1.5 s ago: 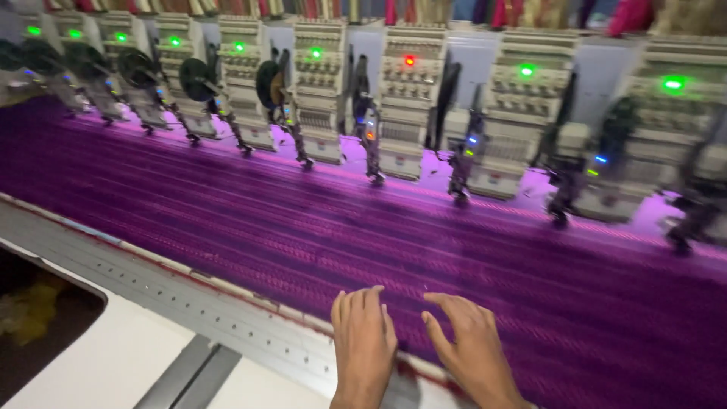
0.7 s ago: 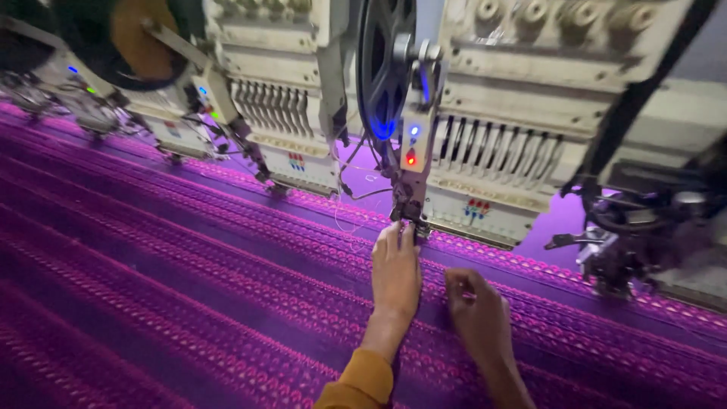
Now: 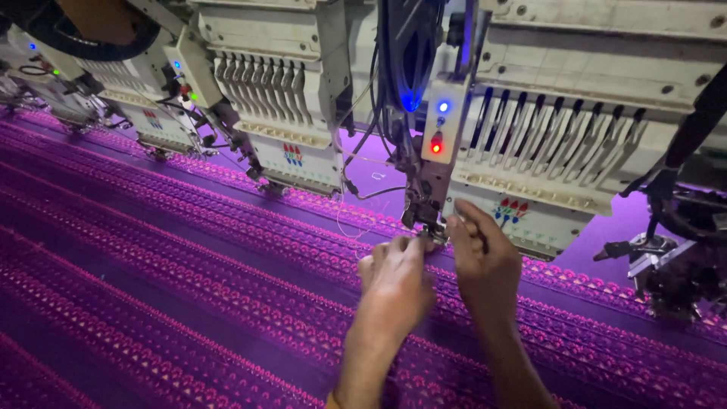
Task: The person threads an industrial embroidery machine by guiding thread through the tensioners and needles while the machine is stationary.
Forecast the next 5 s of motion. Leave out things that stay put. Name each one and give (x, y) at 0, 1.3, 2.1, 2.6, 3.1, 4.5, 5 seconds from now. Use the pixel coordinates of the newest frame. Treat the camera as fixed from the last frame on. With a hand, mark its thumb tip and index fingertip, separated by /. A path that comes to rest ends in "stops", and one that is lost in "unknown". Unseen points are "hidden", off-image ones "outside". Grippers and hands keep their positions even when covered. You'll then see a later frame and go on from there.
left hand: (423, 279)/(432, 247) (435, 254)/(443, 264) (443, 212)/(450, 224) outside unknown
right hand: (454, 224)/(457, 204) (461, 249)/(455, 261) (643, 70)/(593, 87) unknown

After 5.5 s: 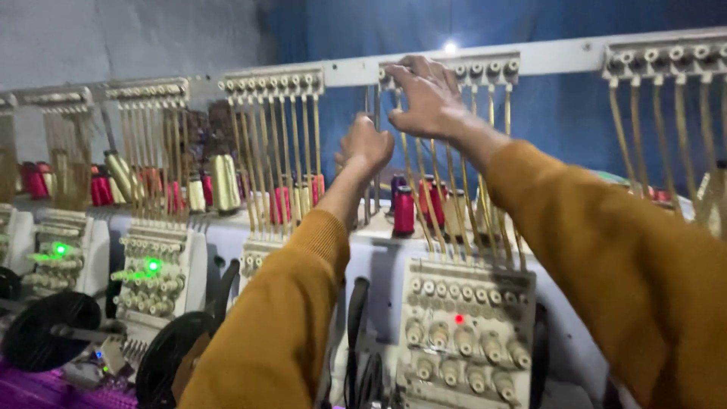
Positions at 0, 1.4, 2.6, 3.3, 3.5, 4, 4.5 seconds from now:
thin embroidery thread: (429, 278) outside outside outside stops
left hand: (384, 140)/(373, 124) outside outside outside outside outside outside
right hand: (399, 121)/(386, 74) outside outside outside outside outside outside

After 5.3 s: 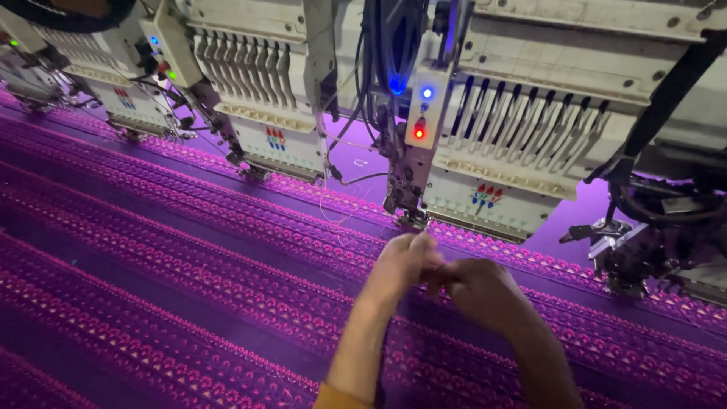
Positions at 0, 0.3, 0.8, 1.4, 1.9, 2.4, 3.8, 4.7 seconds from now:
thin embroidery thread: (434, 259) (432, 260) (418, 278) (431, 259) (419, 258) (404, 271) (414, 262) (415, 258)
left hand: (425, 240)/(431, 250) (424, 250)/(440, 246) (415, 323)/(402, 324) (426, 254)/(438, 249) (398, 268)/(415, 270) (390, 257)/(409, 255) (401, 285)/(421, 288) (402, 267)/(402, 277)
right hand: (457, 288)/(432, 292) (447, 310)/(424, 312) (429, 251)/(423, 242) (453, 281)/(442, 275) (447, 270)/(424, 260) (394, 319)/(386, 320) (429, 245)/(423, 232) (427, 265)/(417, 248)

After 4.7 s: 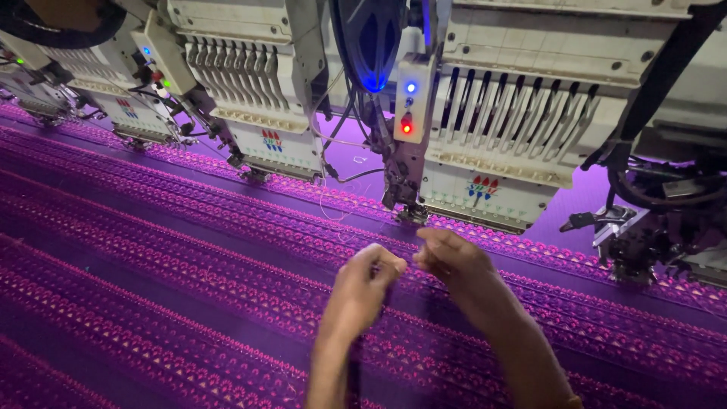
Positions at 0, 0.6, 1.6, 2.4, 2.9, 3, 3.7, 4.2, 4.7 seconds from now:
thin embroidery thread: (411, 252) (427, 260) (415, 259) (426, 235) (423, 234) (424, 232) (403, 263) (413, 250) (422, 248)
left hand: (398, 261)/(400, 271) (407, 273)/(421, 293) (418, 268)/(428, 271) (415, 233)/(420, 236) (412, 224)/(418, 244) (415, 227)/(415, 240) (402, 249)/(420, 241) (391, 259)/(409, 261) (398, 258)/(419, 254)
right hand: (423, 259)/(414, 242) (428, 268)/(420, 242) (401, 291)/(406, 285) (440, 241)/(436, 234) (439, 244)/(434, 235) (441, 246)/(435, 236) (410, 299)/(402, 307) (430, 255)/(428, 247) (434, 255)/(423, 246)

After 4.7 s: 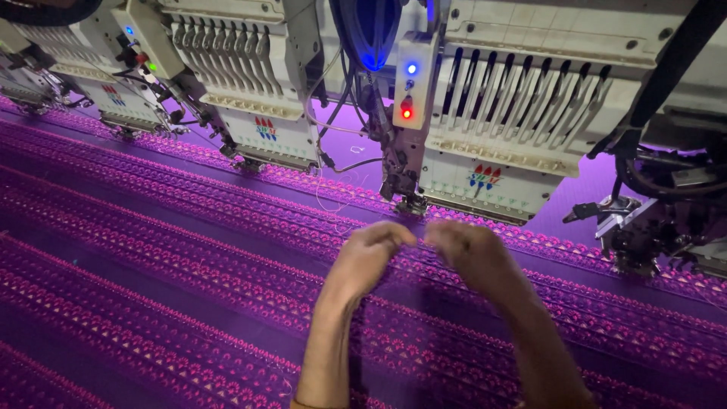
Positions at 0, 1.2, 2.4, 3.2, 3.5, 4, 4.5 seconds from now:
thin embroidery thread: (420, 240) (410, 227) (413, 238) (419, 239) (417, 254) (416, 231) (412, 231)
left hand: (395, 250)/(417, 246) (415, 240)/(417, 252) (404, 253)/(419, 258) (416, 239)/(417, 238) (412, 251)/(418, 255) (414, 240)/(421, 236) (408, 247)/(413, 241)
right hand: (432, 248)/(421, 238) (428, 221)/(418, 211) (421, 236)/(416, 244) (410, 269)/(414, 209) (411, 273)/(411, 284) (433, 226)/(421, 213) (424, 240)/(415, 233)

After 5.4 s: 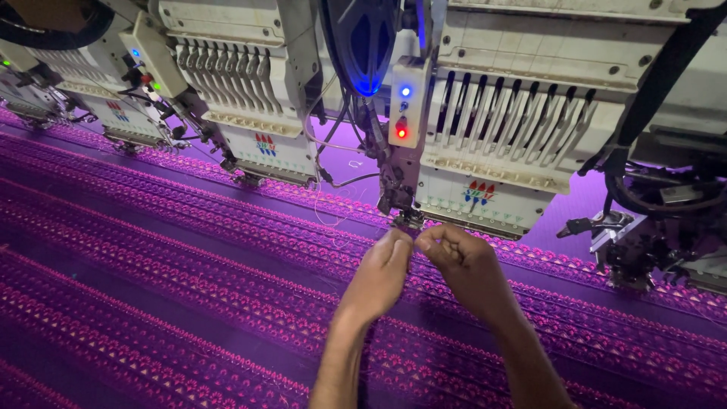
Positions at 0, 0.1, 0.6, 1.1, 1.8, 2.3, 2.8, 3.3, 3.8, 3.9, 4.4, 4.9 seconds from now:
left hand: (406, 246)/(419, 262) (408, 241)/(417, 262) (407, 247)/(409, 246) (387, 232)/(390, 245) (418, 235)/(418, 233) (422, 242)/(417, 232) (418, 237)/(410, 232) (415, 233)/(409, 226) (417, 240)/(415, 230) (416, 239)/(413, 228) (399, 224)/(400, 233) (409, 231)/(411, 223)
right hand: (421, 243)/(413, 241) (422, 242)/(414, 241) (425, 252)/(418, 244) (424, 248)/(419, 241) (421, 248)/(418, 241) (406, 268)/(407, 226) (418, 250)/(411, 237) (422, 258)/(427, 213) (416, 258)/(404, 218) (416, 258)/(405, 227) (422, 246)/(417, 234) (425, 246)/(417, 236)

